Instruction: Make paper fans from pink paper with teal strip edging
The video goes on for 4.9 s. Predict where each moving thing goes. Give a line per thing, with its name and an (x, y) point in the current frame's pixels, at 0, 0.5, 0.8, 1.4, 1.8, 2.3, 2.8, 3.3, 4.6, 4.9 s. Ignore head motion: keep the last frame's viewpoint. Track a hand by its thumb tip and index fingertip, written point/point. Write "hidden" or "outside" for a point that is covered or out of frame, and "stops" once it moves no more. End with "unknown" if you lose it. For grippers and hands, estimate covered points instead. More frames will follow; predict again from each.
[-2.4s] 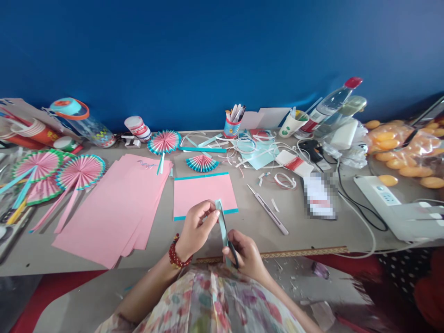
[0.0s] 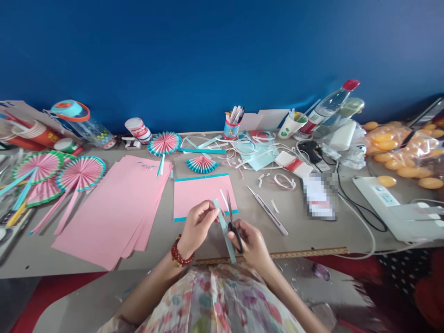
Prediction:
black-handled scissors: (232, 225) (263, 206) (273, 200) (276, 192) (272, 195) stops
light teal paper strip: (225, 231) (214, 227) (210, 231) (200, 237) (194, 235) (181, 245) (156, 238) (170, 233) (215, 249) (215, 242)
light teal paper strip: (226, 231) (218, 224) (215, 224) (206, 228) (204, 226) (205, 233) (198, 225) (195, 212) (210, 236) (210, 234)
left hand: (218, 209)/(218, 219) (209, 203)/(205, 210) (204, 201)/(201, 207) (197, 204)/(194, 213) (195, 206)/(192, 214) (200, 211)/(195, 220) (194, 208)/(191, 218) (187, 203)/(188, 213) (184, 233)/(189, 228) (184, 232)/(187, 234)
right hand: (226, 232)/(237, 238) (260, 211)/(269, 212) (271, 203)/(284, 204) (273, 198)/(283, 198) (256, 200)/(255, 199) (231, 197)/(229, 197) (189, 120)/(192, 115) (194, 223)/(196, 211) (236, 239)/(229, 235) (234, 230)/(231, 233)

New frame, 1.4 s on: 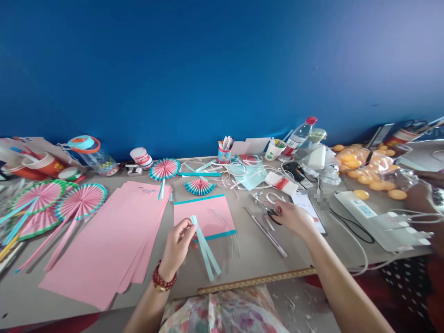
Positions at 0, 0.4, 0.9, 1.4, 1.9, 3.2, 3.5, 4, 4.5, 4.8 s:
light teal paper strip: (204, 251) (199, 250) (189, 257) (168, 251) (179, 248) (217, 266) (217, 259) (215, 253) (224, 272) (208, 268)
light teal paper strip: (207, 248) (205, 246) (206, 253) (200, 245) (196, 232) (211, 257) (211, 255) (212, 247) (212, 243) (211, 241)
left hand: (197, 225)/(194, 235) (196, 227)/(193, 236) (200, 231)/(196, 242) (195, 229)/(192, 240) (188, 224)/(188, 234) (185, 258)/(189, 251) (184, 256)/(187, 258) (185, 252)/(192, 252) (192, 254)/(199, 251) (196, 252)/(203, 249)
right hand: (267, 216)/(276, 215) (251, 218)/(250, 218) (228, 216)/(226, 217) (188, 148)/(190, 144) (195, 244)/(196, 232) (237, 261)/(230, 256) (234, 251)/(231, 254) (237, 253)/(230, 248) (247, 258)/(241, 262) (224, 258)/(225, 262)

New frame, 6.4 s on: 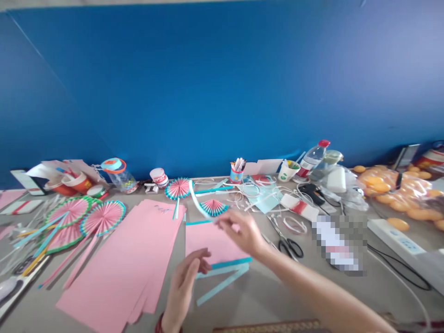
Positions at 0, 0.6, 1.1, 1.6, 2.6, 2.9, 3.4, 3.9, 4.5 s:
light teal paper strip: (221, 287) (221, 287) (213, 294) (220, 286) (231, 274) (225, 256) (226, 255) (227, 261) (231, 251)
light teal paper strip: (199, 204) (199, 244) (188, 247) (189, 248) (213, 248) (218, 247) (218, 251) (223, 259) (226, 248)
left hand: (197, 260)/(208, 254) (209, 258)/(214, 260) (198, 259)/(196, 263) (197, 257)/(197, 261) (219, 263)/(221, 262) (222, 263)/(224, 264) (229, 263)/(228, 267) (228, 265)/(228, 273) (229, 266)/(228, 275)
right hand: (224, 220)/(218, 221) (251, 274)/(245, 274) (222, 292)/(220, 287) (229, 288)/(224, 289) (223, 255)/(225, 251) (223, 248)/(227, 245) (223, 245)/(226, 244) (224, 257)/(227, 256) (226, 245)/(231, 252)

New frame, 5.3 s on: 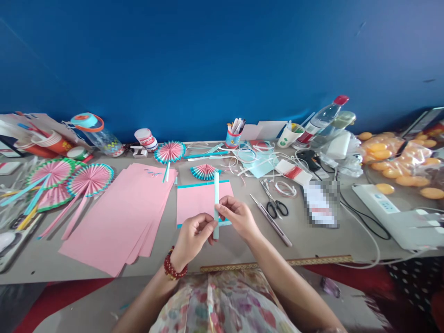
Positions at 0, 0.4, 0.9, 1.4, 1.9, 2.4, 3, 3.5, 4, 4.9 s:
light teal paper strip: (216, 206) (217, 205) (217, 206) (218, 208) (221, 212) (221, 212) (248, 228) (231, 252) (226, 256) (221, 253)
light teal paper strip: (216, 206) (217, 205) (217, 206) (218, 208) (221, 212) (221, 212) (248, 228) (231, 252) (226, 256) (221, 253)
left hand: (217, 221)/(216, 228) (218, 221)/(216, 228) (217, 221)/(215, 228) (217, 223)/(215, 231) (219, 226)/(215, 236) (219, 226)/(216, 236) (213, 226)/(217, 230) (202, 224)/(208, 220) (201, 221)/(207, 217) (206, 225)/(212, 223)
right hand: (216, 205)/(220, 210) (216, 203)/(219, 210) (217, 203)/(220, 211) (218, 202)/(221, 206) (223, 196)/(225, 200) (223, 195)/(226, 201) (241, 236)/(238, 232) (236, 258)/(226, 259) (232, 260)/(225, 263) (212, 231)/(219, 233)

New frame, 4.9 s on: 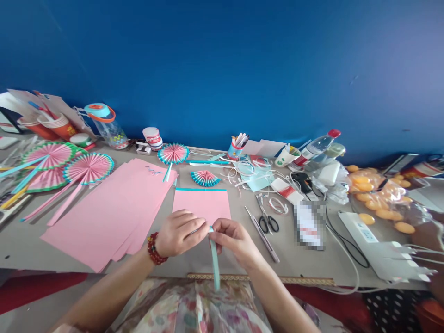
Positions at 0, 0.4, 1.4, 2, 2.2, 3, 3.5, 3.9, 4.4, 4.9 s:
light teal paper strip: (215, 258) (216, 223) (217, 224) (212, 238) (214, 232) (212, 232) (211, 234) (208, 241) (213, 243) (207, 244)
light teal paper strip: (215, 258) (216, 223) (217, 224) (212, 238) (214, 232) (212, 232) (211, 234) (208, 241) (213, 243) (207, 244)
left hand: (204, 228)/(209, 228) (206, 224)/(212, 222) (209, 224)/(217, 224) (220, 232)/(215, 236) (217, 227)/(212, 234) (216, 224)/(210, 234) (217, 224)/(211, 234) (217, 223)/(212, 233) (219, 224)/(214, 230) (211, 218)/(207, 225)
right hand: (210, 234)/(215, 238) (213, 233)/(216, 238) (222, 222)/(224, 233) (224, 230)/(231, 233) (222, 225)/(225, 228) (224, 220)/(223, 226) (223, 219)/(223, 225) (222, 219)/(222, 224) (223, 213)/(224, 221) (247, 217)/(243, 218)

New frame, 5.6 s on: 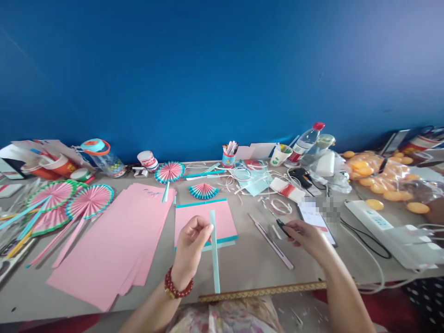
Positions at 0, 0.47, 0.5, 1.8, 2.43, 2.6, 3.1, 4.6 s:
black-handled scissors: (282, 225) (246, 248) (244, 248) (251, 254) stops
light teal paper strip: (215, 252) (228, 246) (229, 246) (246, 248) (246, 249) (247, 251) stops
light teal paper strip: (215, 252) (228, 246) (229, 246) (246, 248) (246, 249) (247, 251) stops
left hand: (212, 224)/(210, 232) (221, 221)/(220, 227) (222, 221)/(221, 227) (237, 222)/(236, 232) (239, 222)/(237, 230) (240, 223)/(237, 231) (240, 224)/(238, 232) (242, 227)/(240, 234)
right hand: (283, 227)/(286, 230) (247, 259)/(241, 260) (244, 261)/(239, 263) (246, 265)/(256, 271) (244, 260)/(257, 271) (246, 262)/(258, 271) (244, 262)/(256, 271) (244, 259)/(254, 270)

